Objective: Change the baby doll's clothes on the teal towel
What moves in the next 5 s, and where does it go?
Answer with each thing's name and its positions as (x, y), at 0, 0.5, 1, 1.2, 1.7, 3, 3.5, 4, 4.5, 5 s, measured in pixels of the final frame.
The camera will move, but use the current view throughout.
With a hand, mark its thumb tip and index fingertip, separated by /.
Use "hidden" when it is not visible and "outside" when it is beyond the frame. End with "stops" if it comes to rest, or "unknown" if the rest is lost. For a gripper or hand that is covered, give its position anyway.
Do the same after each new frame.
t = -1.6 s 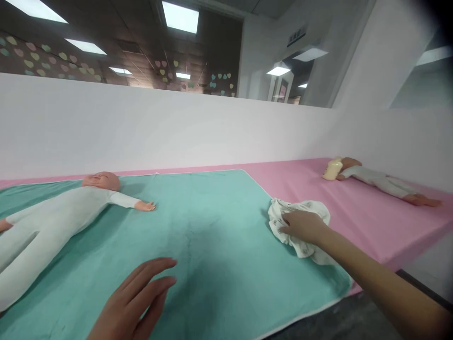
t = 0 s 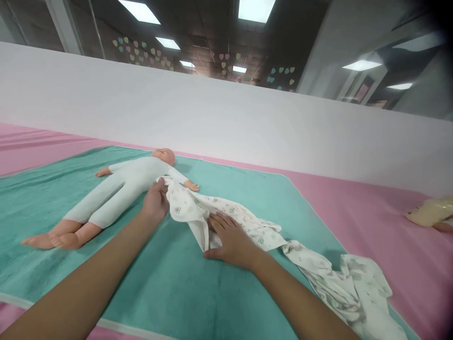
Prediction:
white baby shirt with faint print: (216, 217) (219, 223) (245, 225) (251, 234) (196, 217) (214, 212) (202, 213) (226, 213) (225, 209) (223, 222)
left hand: (166, 178)/(168, 182) (171, 181)/(173, 182) (220, 241)/(237, 242) (219, 275)/(241, 258) (178, 183)/(187, 188) (176, 188)/(177, 179) (185, 190)/(190, 187) (200, 204)/(195, 205) (188, 188)/(184, 186) (189, 186)/(199, 194)
right hand: (205, 256)/(207, 220) (198, 252)/(208, 253) (278, 195)/(262, 190) (291, 191)/(279, 188) (279, 197)/(279, 203) (265, 211)/(270, 215) (231, 224)/(232, 228) (273, 196)/(273, 202) (275, 199)/(273, 206) (276, 200)/(271, 197)

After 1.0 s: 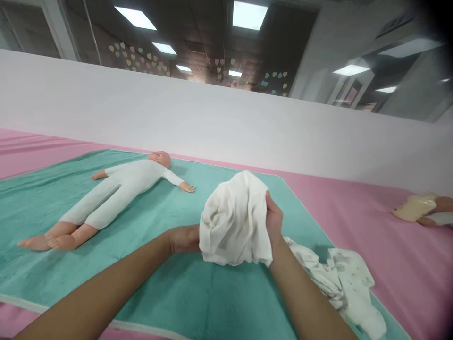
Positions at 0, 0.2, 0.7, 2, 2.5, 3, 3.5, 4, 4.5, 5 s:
white baby shirt with faint print: (236, 221) (242, 230) (190, 216) (207, 210) (195, 212) (219, 212) (218, 208) (216, 221) (219, 218) (225, 214)
left hand: (212, 236)/(228, 238) (210, 267)/(232, 253) (172, 184)/(182, 188) (171, 189)/(172, 180) (180, 191)/(184, 188) (193, 204)/(190, 205) (182, 189)/(179, 187) (183, 187)/(193, 194) (190, 201)/(188, 188) (182, 195)/(184, 190)
right hand: (266, 192)/(252, 188) (279, 189)/(268, 187) (269, 195)/(269, 201) (256, 209)/(260, 212) (224, 221)/(225, 226) (263, 195)/(264, 200) (266, 197)/(265, 204) (267, 198)/(263, 196) (270, 201)/(266, 202) (275, 200)/(270, 199)

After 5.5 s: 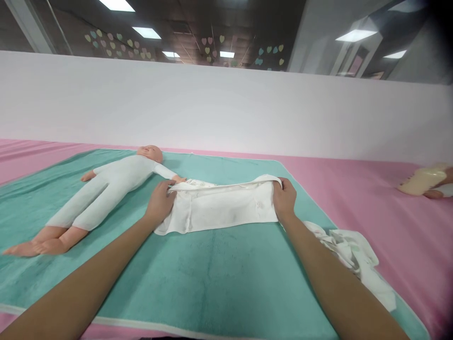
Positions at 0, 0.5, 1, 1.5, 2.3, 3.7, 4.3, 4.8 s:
white baby shirt with faint print: (221, 205) (224, 206) (223, 205) (223, 205) (225, 204) (230, 195) stops
left hand: (174, 192)/(176, 183) (182, 193)/(181, 192) (178, 189)/(178, 189) (173, 188)/(171, 185) (189, 197)/(196, 194) (214, 190)/(219, 175) (218, 191)/(228, 177) (218, 191)/(222, 180)
right hand: (277, 182)/(273, 181) (278, 183)/(277, 183) (280, 187)/(276, 177) (241, 199)/(237, 194) (237, 198)/(239, 204) (261, 192)/(258, 183) (244, 185)/(251, 180) (258, 186)/(263, 185)

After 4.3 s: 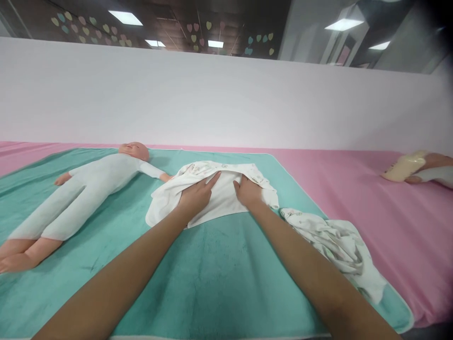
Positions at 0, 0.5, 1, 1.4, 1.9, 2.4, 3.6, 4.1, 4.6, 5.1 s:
left hand: (208, 188)/(218, 173) (209, 189)/(213, 176) (208, 187)/(212, 174) (208, 188)/(211, 176) (205, 189)/(209, 177) (205, 189)/(208, 183) (212, 185)/(212, 181) (211, 182)/(209, 175) unknown
right hand: (235, 180)/(243, 175) (250, 181)/(255, 179) (252, 181)/(257, 182) (252, 185)/(258, 189) unknown

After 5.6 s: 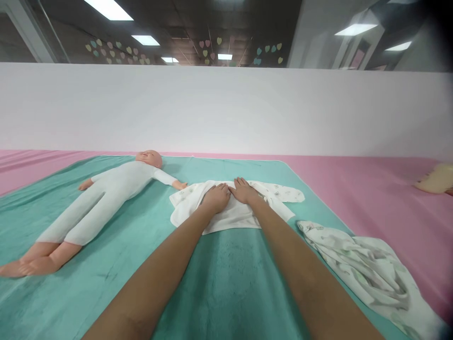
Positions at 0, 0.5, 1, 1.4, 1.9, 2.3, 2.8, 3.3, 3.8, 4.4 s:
left hand: (230, 192)/(229, 187) (228, 191)/(225, 184) (228, 189)/(226, 183) (228, 191)/(226, 184) (228, 190)/(227, 182) (228, 191)/(227, 181) (228, 190)/(229, 183) (227, 191)/(225, 188) (224, 191)/(223, 187) (222, 214)/(221, 203)
right hand: (230, 186)/(235, 180) (235, 186)/(237, 189) (234, 186)/(238, 179) (237, 185)/(241, 178) (239, 180)/(240, 184) (241, 176)/(243, 185) (239, 181)/(240, 189) (236, 185)/(237, 185) (231, 189)/(237, 184) (240, 208)/(241, 197)

